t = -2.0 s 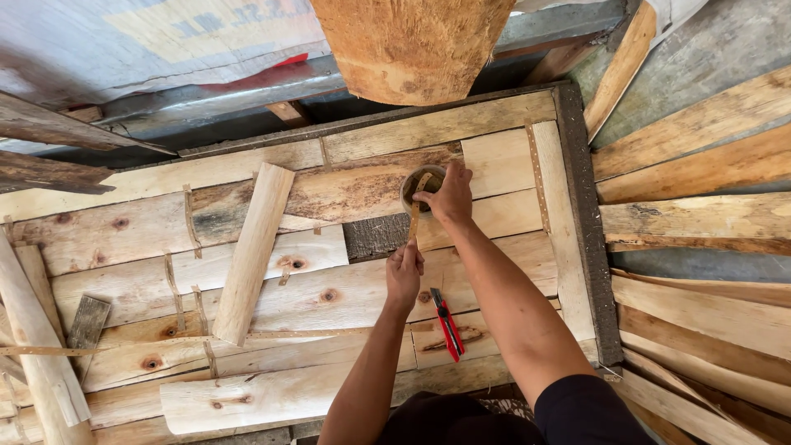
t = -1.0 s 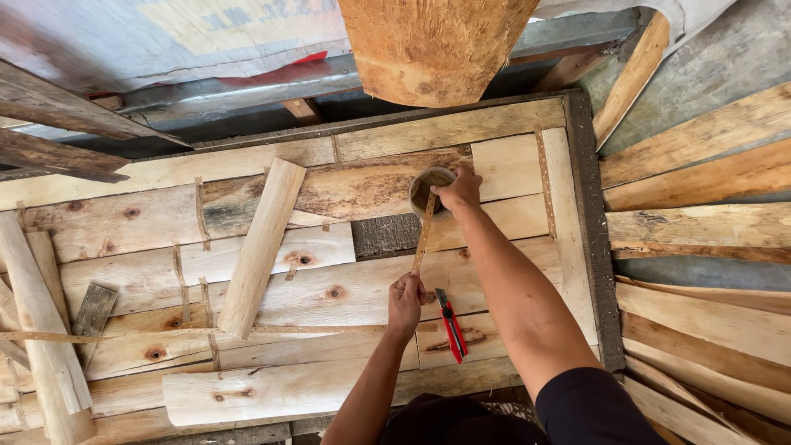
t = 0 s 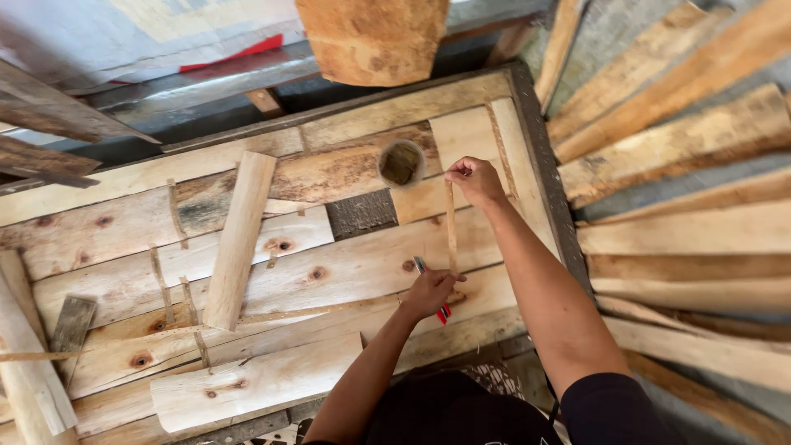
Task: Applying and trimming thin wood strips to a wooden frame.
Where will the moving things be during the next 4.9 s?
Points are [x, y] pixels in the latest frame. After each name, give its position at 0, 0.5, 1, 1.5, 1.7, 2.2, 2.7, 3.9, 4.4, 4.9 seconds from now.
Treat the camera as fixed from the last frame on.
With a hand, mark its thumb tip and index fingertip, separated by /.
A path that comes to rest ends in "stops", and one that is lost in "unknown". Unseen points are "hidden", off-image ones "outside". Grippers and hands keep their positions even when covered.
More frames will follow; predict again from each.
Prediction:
brown paper tape strip: [451, 227] [540, 296] [553, 298] [554, 298] [555, 299] [554, 297] [551, 283] [539, 245] stops
left hand: [454, 275]/[462, 280] [544, 348]/[531, 355] [519, 260]/[522, 229] [518, 252]/[517, 232] [518, 252]/[514, 228] [522, 248]/[521, 225] [517, 240]/[520, 214] stops
right hand: [447, 174]/[451, 172] [535, 245]/[539, 244] [535, 255]/[540, 252] [537, 255]/[542, 252] [537, 254]/[542, 252] [539, 252]/[542, 252] [540, 239]/[542, 239] [517, 202]/[526, 199] stops

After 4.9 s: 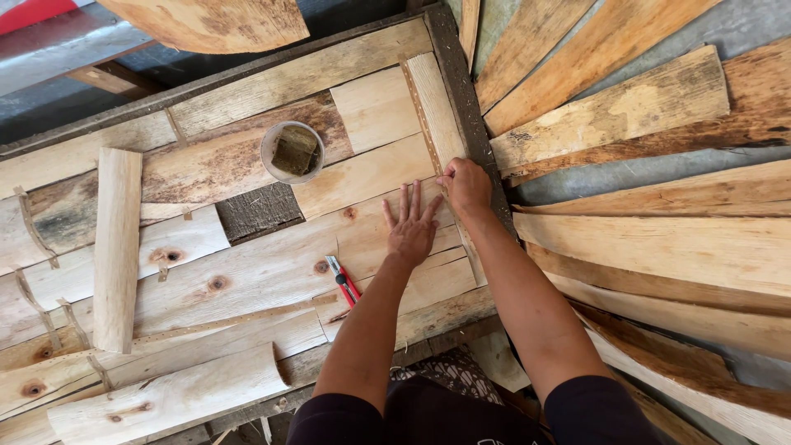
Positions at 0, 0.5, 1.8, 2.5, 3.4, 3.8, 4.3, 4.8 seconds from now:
brown paper tape strip: [463, 235] [460, 228] [454, 213] [461, 226] [461, 233] [462, 235] [463, 242] [463, 242]
left hand: [436, 222]/[440, 195] [435, 221]/[437, 189] [427, 222]/[436, 179] stops
right hand: [437, 180]/[449, 176] [437, 181]/[450, 174] [433, 162]/[454, 172] [483, 269]/[483, 254] [474, 284]/[478, 282] [471, 292]/[476, 289] [469, 256]/[477, 253] [444, 193]/[455, 192]

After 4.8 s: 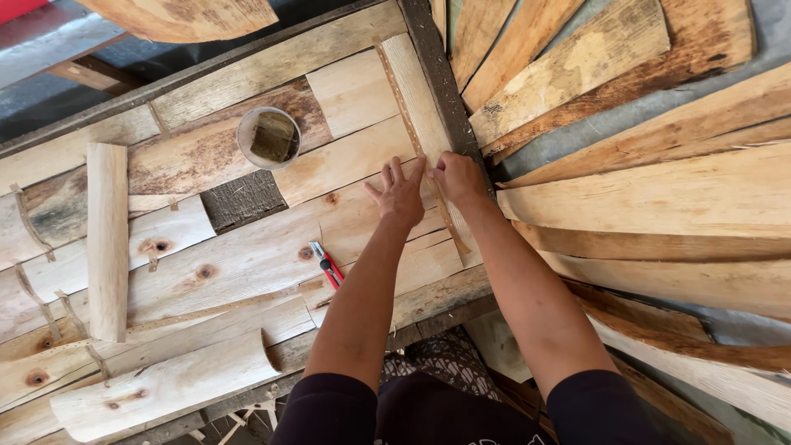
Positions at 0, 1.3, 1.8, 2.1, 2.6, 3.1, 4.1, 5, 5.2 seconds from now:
left hand: [410, 202]/[421, 156] [407, 204]/[424, 162] [408, 202]/[424, 163] [409, 201]/[425, 163] [409, 203]/[425, 163] [410, 203]/[427, 163] [439, 250]/[425, 191] stops
right hand: [429, 172]/[440, 170] [429, 179]/[443, 172] [427, 184]/[443, 173] [430, 186]/[444, 174] [430, 197]/[442, 174] [436, 197]/[444, 177] [475, 233]/[470, 220] [461, 264]/[478, 253] [464, 261]/[476, 249]

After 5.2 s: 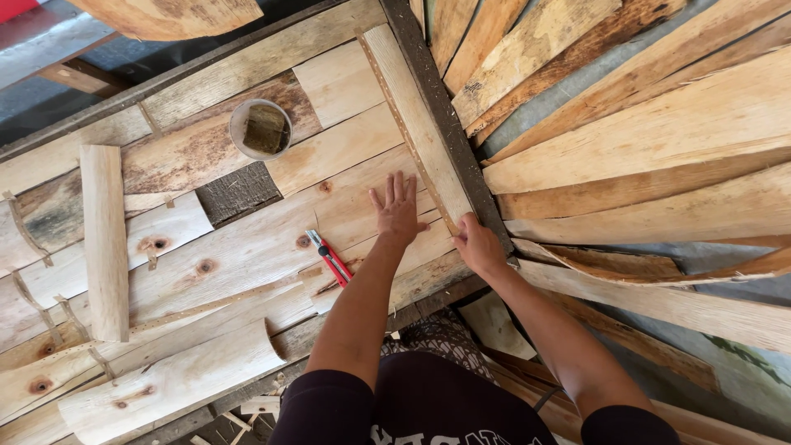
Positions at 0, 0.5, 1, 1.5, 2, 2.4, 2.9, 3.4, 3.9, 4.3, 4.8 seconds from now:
left hand: [430, 231]/[411, 174] [428, 231]/[423, 173] [426, 231]/[422, 174] [428, 231]/[420, 172] [427, 231]/[413, 172] [429, 231]/[409, 171] [426, 233]/[412, 162] stops
right hand: [452, 240]/[463, 227] [448, 238]/[454, 237] [451, 241]/[454, 240] [451, 210]/[452, 201] [425, 170]/[436, 171] [417, 169]/[439, 170] [418, 170]/[438, 169] [420, 175]/[437, 174] [422, 182]/[436, 171] [425, 190]/[437, 178] [433, 198]/[440, 186]

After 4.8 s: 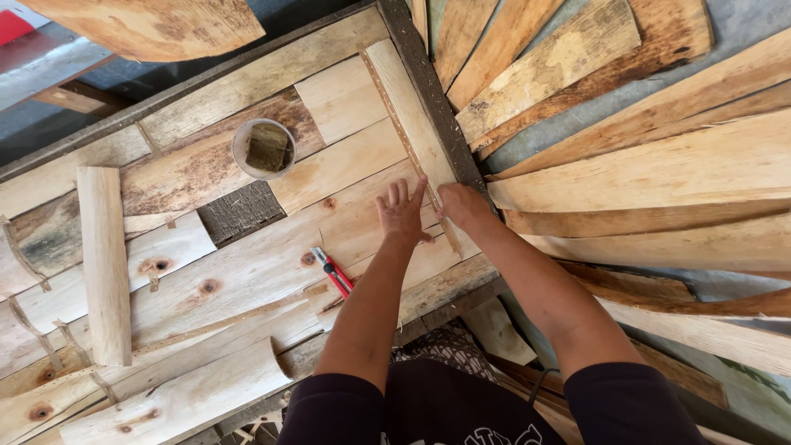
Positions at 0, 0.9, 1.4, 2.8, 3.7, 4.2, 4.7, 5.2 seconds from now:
left hand: [432, 246]/[422, 175] [432, 246]/[419, 176] [433, 237]/[420, 202] [430, 234]/[420, 200] [431, 239]/[419, 204] [430, 241]/[420, 205] [436, 236]/[424, 200] [438, 237]/[425, 201]
right hand: [440, 214]/[447, 203] [448, 228]/[447, 208] [448, 224]/[446, 205] [432, 202]/[449, 188] [415, 172]/[439, 168] [410, 160]/[437, 171] [442, 221]/[453, 207] [459, 251]/[466, 229]

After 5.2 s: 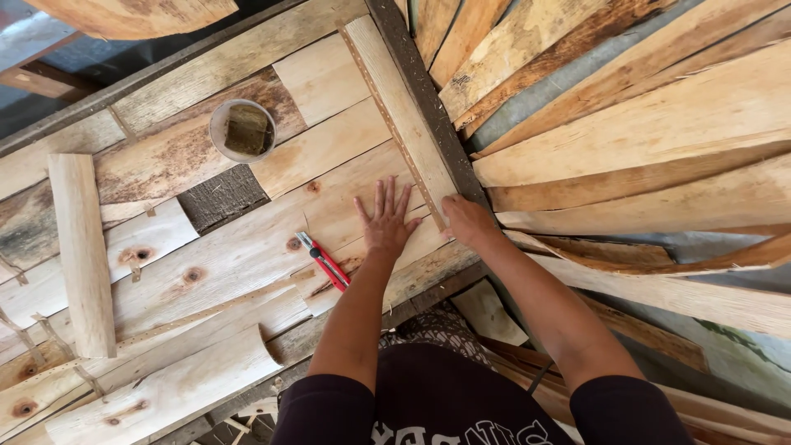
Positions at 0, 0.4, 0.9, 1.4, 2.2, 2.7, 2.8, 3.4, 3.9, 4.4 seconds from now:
red utility knife: [325, 262] [325, 262] [325, 262] [325, 262] [325, 262] [325, 262] [314, 261] [380, 202] [448, 246] [445, 253]
left hand: [422, 219]/[408, 183] [412, 216]/[409, 186] [410, 251]/[399, 213] [414, 259]/[400, 214] [406, 259]/[400, 219] [393, 257]/[394, 224] [394, 256]/[392, 224] [397, 262]/[401, 222] stops
right hand: [444, 232]/[450, 210] [432, 239]/[448, 206] [429, 238]/[444, 207] [431, 248]/[442, 207] [433, 245]/[440, 208] [319, 264]/[332, 245] [313, 271]/[324, 243] [387, 217]/[379, 204] [454, 251]/[441, 242] [449, 258]/[437, 253]

